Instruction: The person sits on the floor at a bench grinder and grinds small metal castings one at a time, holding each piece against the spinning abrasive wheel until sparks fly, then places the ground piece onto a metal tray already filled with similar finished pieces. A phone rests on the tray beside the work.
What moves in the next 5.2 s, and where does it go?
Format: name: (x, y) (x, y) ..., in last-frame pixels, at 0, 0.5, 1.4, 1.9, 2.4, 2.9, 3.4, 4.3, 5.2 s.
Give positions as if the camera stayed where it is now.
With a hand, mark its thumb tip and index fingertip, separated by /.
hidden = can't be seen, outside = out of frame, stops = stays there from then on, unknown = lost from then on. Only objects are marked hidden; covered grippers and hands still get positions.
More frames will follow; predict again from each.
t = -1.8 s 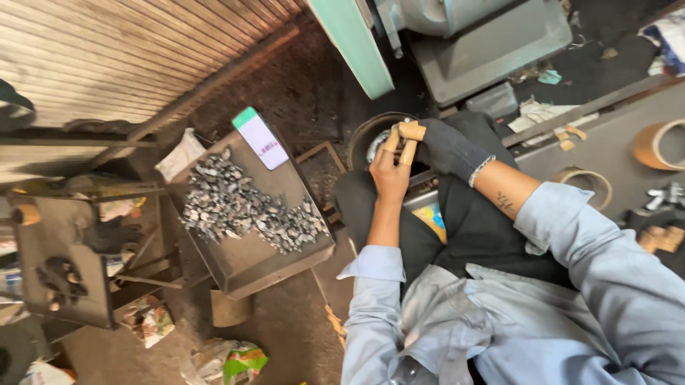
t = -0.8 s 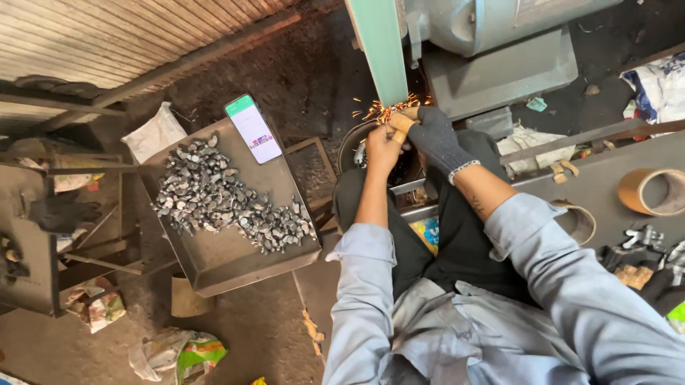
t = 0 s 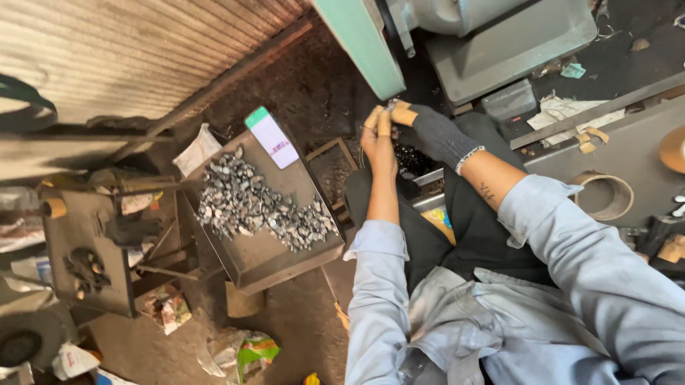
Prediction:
small metal casting: hidden hidden (424, 151) (402, 105) (418, 130) (380, 109) (411, 96) (402, 111) hidden
left hand: (383, 106)/(381, 97) (346, 156)/(329, 144) (432, 148)/(440, 150) (398, 107)/(405, 103) (418, 146)/(407, 134) (366, 109)/(370, 101) (427, 113)/(426, 102) (400, 115)/(399, 104) (304, 187)/(280, 183)
right hand: (392, 121)/(386, 123) (390, 142)/(397, 123) (426, 148)/(414, 151) (387, 116)/(393, 122) (413, 143)/(412, 129) (381, 142)/(377, 122) (410, 110)/(409, 111) (405, 111)/(396, 116) (407, 171)/(401, 147)

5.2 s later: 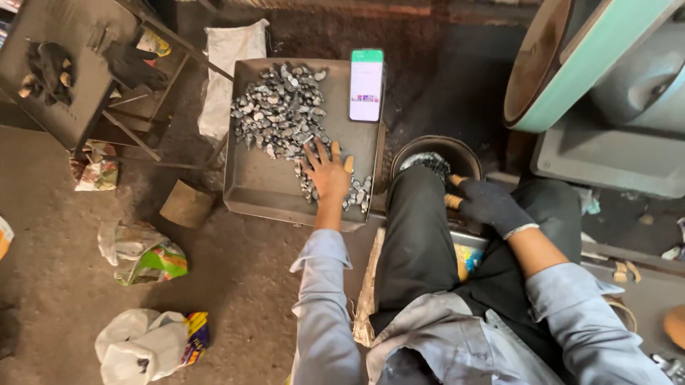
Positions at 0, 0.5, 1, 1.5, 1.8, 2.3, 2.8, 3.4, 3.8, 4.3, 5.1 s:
handful of small metal castings: hidden hidden hidden (349, 154) (313, 176) (472, 264) (452, 286) (445, 297) (449, 274) (462, 236) (480, 181)
small metal casting: hidden hidden hidden hidden hidden hidden hidden hidden hidden (495, 216) (501, 148)
left hand: (351, 152)/(332, 134) (371, 160)/(356, 144) (369, 160)/(360, 146) (361, 153)/(358, 139) (304, 149)/(306, 144) (484, 274)/(481, 246) (459, 253)/(475, 268) (447, 257)/(464, 274) (450, 254)/(464, 255) (487, 221)/(498, 210) (503, 145)/(513, 152)
right hand: (449, 200)/(455, 177) (453, 221)/(457, 200) (446, 228)/(451, 211) (442, 224)/(447, 205) (446, 220)/(449, 199) (469, 251)/(455, 232) (457, 246)/(449, 232) (453, 236)/(449, 219) (463, 226)/(465, 208) (494, 237)/(503, 214) (485, 155)/(483, 148)

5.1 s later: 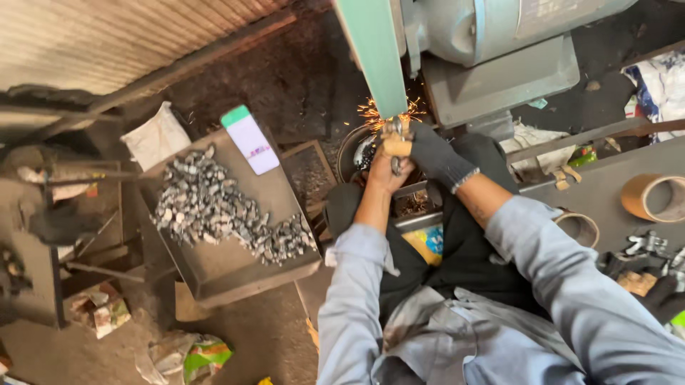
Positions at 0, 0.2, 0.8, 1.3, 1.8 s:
small metal casting: (396, 124) (400, 123) (407, 155) (387, 141) (393, 123)
left hand: (395, 121)/(408, 121) (397, 130)/(403, 132) (410, 158)/(396, 141) (396, 148)/(387, 139) (418, 121)/(414, 118)
right hand: (385, 140)/(382, 131) (385, 139)/(385, 140) (410, 142)/(397, 145) (392, 155)/(386, 141) (397, 120)/(400, 123)

